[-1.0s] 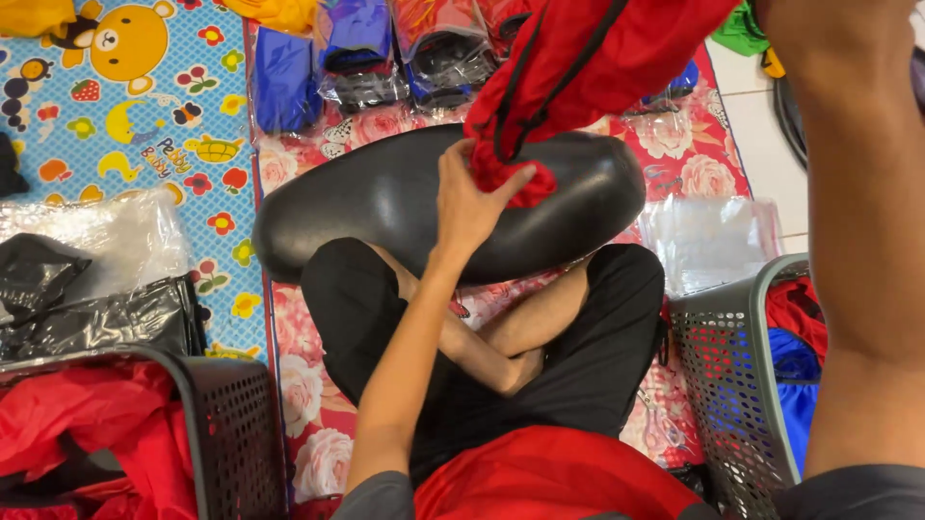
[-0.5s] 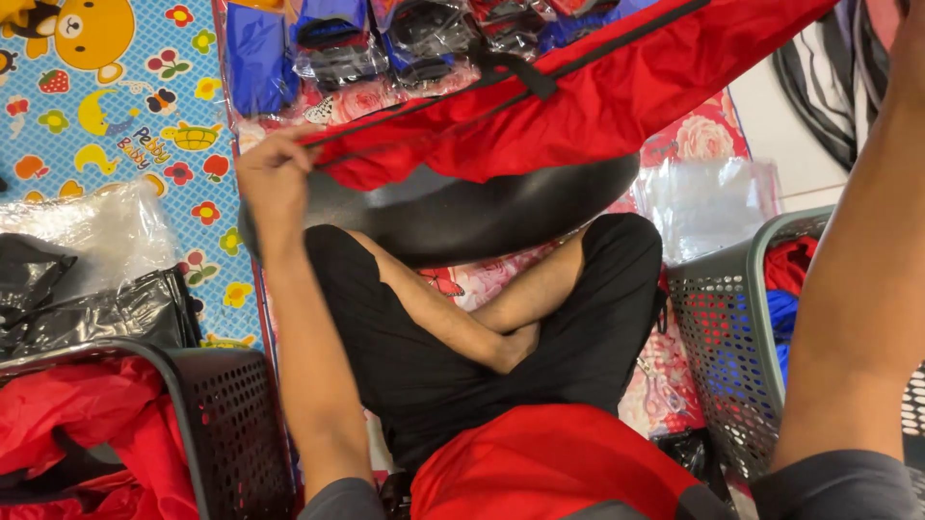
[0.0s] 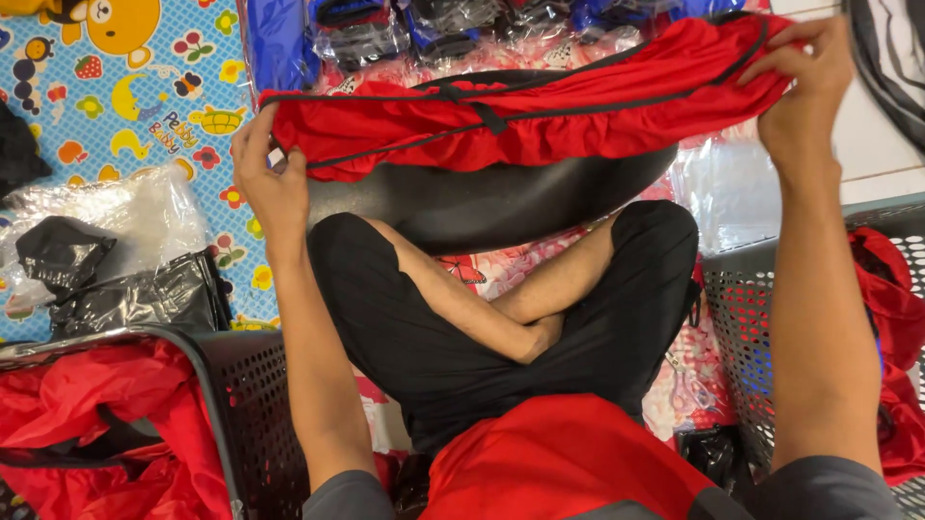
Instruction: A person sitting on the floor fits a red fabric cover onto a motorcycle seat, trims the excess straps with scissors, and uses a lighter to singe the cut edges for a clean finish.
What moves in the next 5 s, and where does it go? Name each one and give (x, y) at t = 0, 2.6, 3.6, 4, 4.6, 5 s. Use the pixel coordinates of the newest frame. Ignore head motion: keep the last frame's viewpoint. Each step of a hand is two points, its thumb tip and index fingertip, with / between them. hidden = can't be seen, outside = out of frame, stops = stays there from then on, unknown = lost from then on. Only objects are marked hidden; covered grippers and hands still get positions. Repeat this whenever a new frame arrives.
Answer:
red fabric seat cover with black trim: (520, 113) (496, 128) (504, 153) stops
left hand: (295, 158)/(277, 106) (251, 163)/(251, 153) (282, 228)/(275, 202) (413, 189)/(406, 155) (461, 204)/(460, 190) (467, 185)/(466, 176)
right hand: (755, 93)/(731, 88) (734, 99)/(735, 110) (661, 177)/(680, 160) (646, 182)/(648, 149) (633, 188)/(637, 168) (486, 195)/(484, 169)

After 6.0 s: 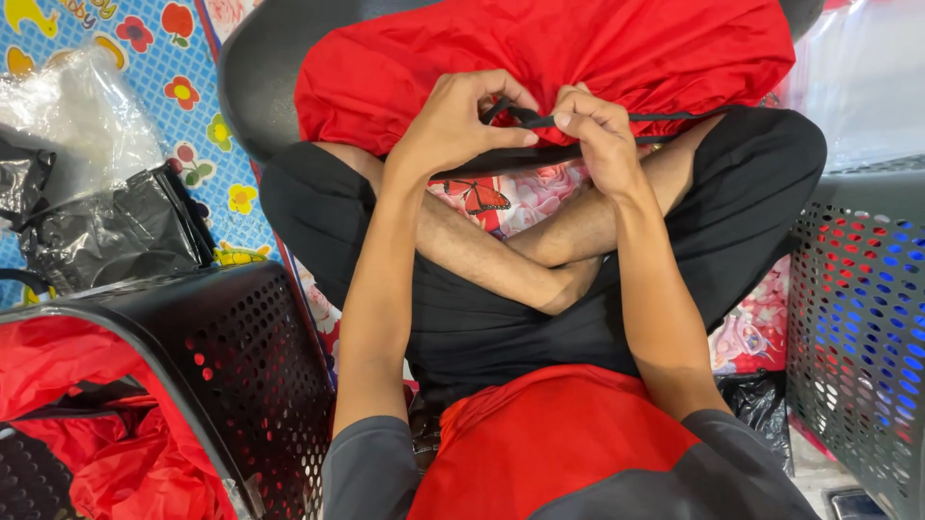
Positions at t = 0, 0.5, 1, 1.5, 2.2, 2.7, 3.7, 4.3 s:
red fabric seat cover with black trim: (546, 61) (559, 68) (562, 67) (560, 66) (566, 67) (563, 70) (546, 83) (556, 83)
left hand: (529, 147)/(526, 111) (526, 107)/(530, 91) (533, 103)/(533, 79) (532, 100)/(525, 81) (557, 116)/(565, 94) (551, 96)/(553, 91) (544, 94)/(549, 89) (536, 89)/(532, 75)
right hand: (563, 119)/(557, 135) (566, 121)/(558, 133) (566, 122)/(556, 110) (561, 122)/(554, 113) (569, 122)/(555, 107) (574, 116)/(561, 97) (784, 247)/(791, 238) (728, 342)/(743, 331)

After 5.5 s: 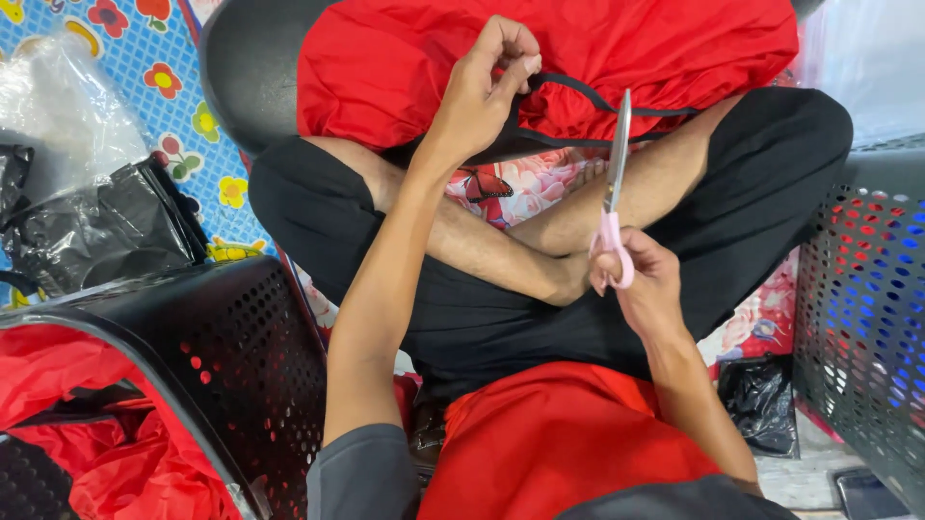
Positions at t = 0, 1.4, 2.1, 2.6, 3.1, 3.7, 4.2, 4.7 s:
red fabric seat cover with black trim: (546, 55) (537, 32) (527, 37) (526, 54) stops
pink-handled scissors: (613, 199) (602, 28) (609, 18) (587, 125) (556, 176) (552, 173) (550, 170) (548, 165)
left hand: (533, 67)/(533, 57) (526, 100)/(541, 54) (539, 81)/(538, 70) (527, 72)/(531, 71) stops
right hand: (605, 257)/(604, 250) (550, 78)/(575, 64) (557, 69)/(586, 61) (580, 178)/(572, 175) (576, 208)/(551, 232) (575, 201)/(548, 229) (573, 193)/(548, 223) (563, 197)/(548, 220)

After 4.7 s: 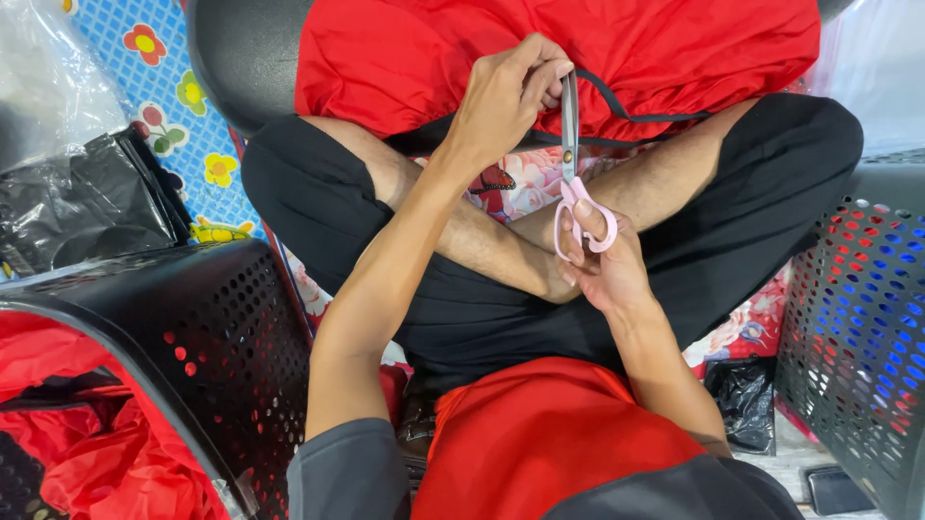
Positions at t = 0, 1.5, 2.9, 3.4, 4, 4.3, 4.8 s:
pink-handled scissors: (572, 168) (566, 158) (563, 155) (561, 156) (690, 171) (724, 185) (712, 182)
left hand: (562, 69)/(561, 70) (563, 64)/(556, 69) (563, 66)/(557, 65) (558, 61)/(550, 60) (528, 22)/(527, 9) (194, 82)/(204, 91) (289, 214)/(291, 216)
right hand: (586, 202)/(567, 223) (585, 183)/(561, 212) (584, 176)/(555, 208) (579, 180)/(558, 209) (701, 212)/(663, 222) (722, 225)/(692, 231) (704, 217)/(679, 232)

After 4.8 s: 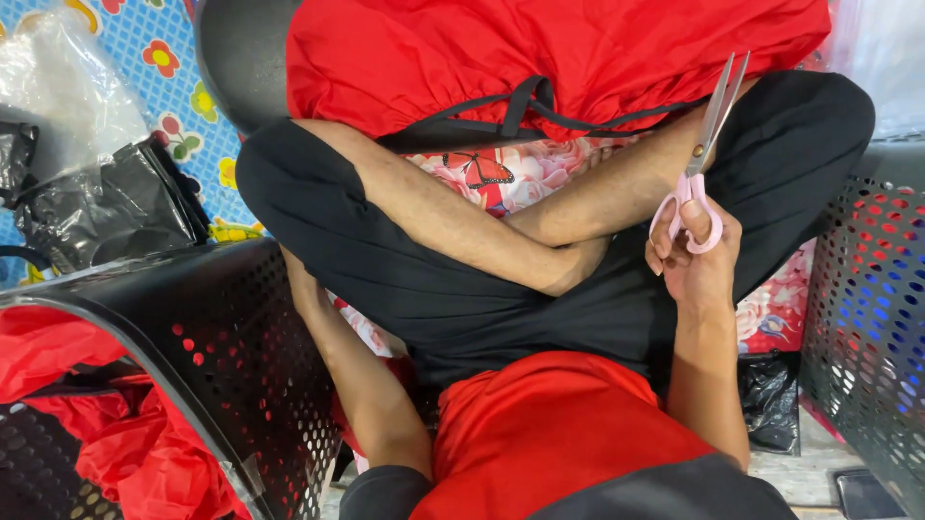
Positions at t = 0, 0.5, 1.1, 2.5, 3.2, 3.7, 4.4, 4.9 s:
red fabric seat cover with black trim: (556, 51) (556, 51) (552, 58) (535, 77) (539, 75) (539, 70) stops
pink-handled scissors: (698, 162) (706, 158) (657, 97) (638, 74) (668, 81) (658, 108) (660, 95) (680, 87)
left hand: (288, 211)/(290, 212) (251, 241)/(238, 211) (529, 119)/(532, 73) (525, 138)/(532, 122) (539, 127)/(541, 117) (542, 126)/(545, 120) (553, 124)/(545, 115) (557, 138)/(556, 116)
right hand: (691, 198)/(667, 216) (668, 199)/(662, 212) (593, 160)/(625, 152) (576, 142)/(606, 115) (587, 139)/(633, 119) (582, 150)/(623, 147) (579, 144)/(622, 138) (585, 138)/(626, 133)

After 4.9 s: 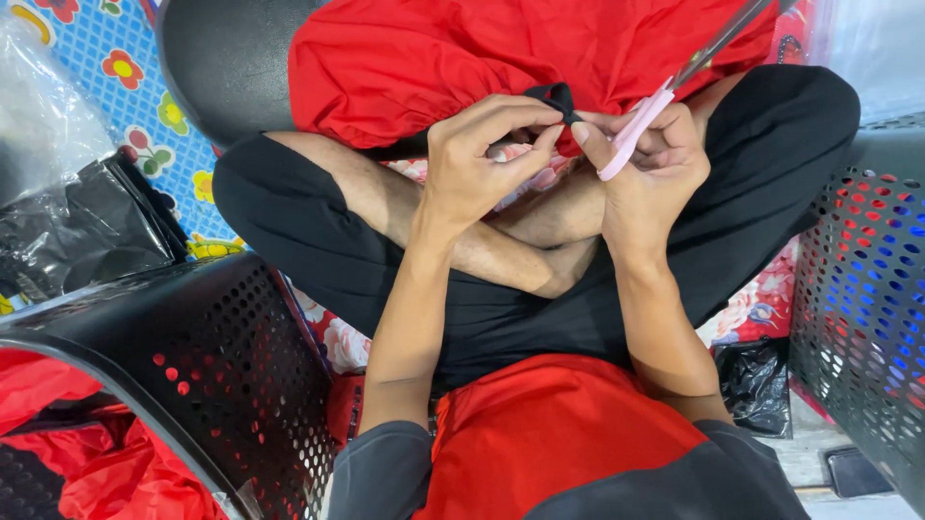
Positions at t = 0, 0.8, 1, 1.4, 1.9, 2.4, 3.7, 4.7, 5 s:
pink-handled scissors: (679, 78) (677, 77) (677, 74) (678, 75) (679, 79) (682, 76) (654, 61) (666, 64) (666, 65)
left hand: (552, 136)/(551, 114) (550, 130)/(548, 117) (549, 130)/(546, 116) (544, 136)/(543, 115) (561, 137)/(558, 103) (554, 136)/(551, 135) (546, 143)/(552, 126) (549, 138)/(548, 128) (547, 127)/(552, 120)
right hand: (580, 134)/(623, 128) (582, 133)/(624, 127) (580, 134)/(624, 125) (584, 134)/(625, 125) (586, 134)/(625, 124) (590, 130)/(631, 124) (586, 133)/(612, 114) (583, 136)/(622, 107) (586, 133)/(624, 106)

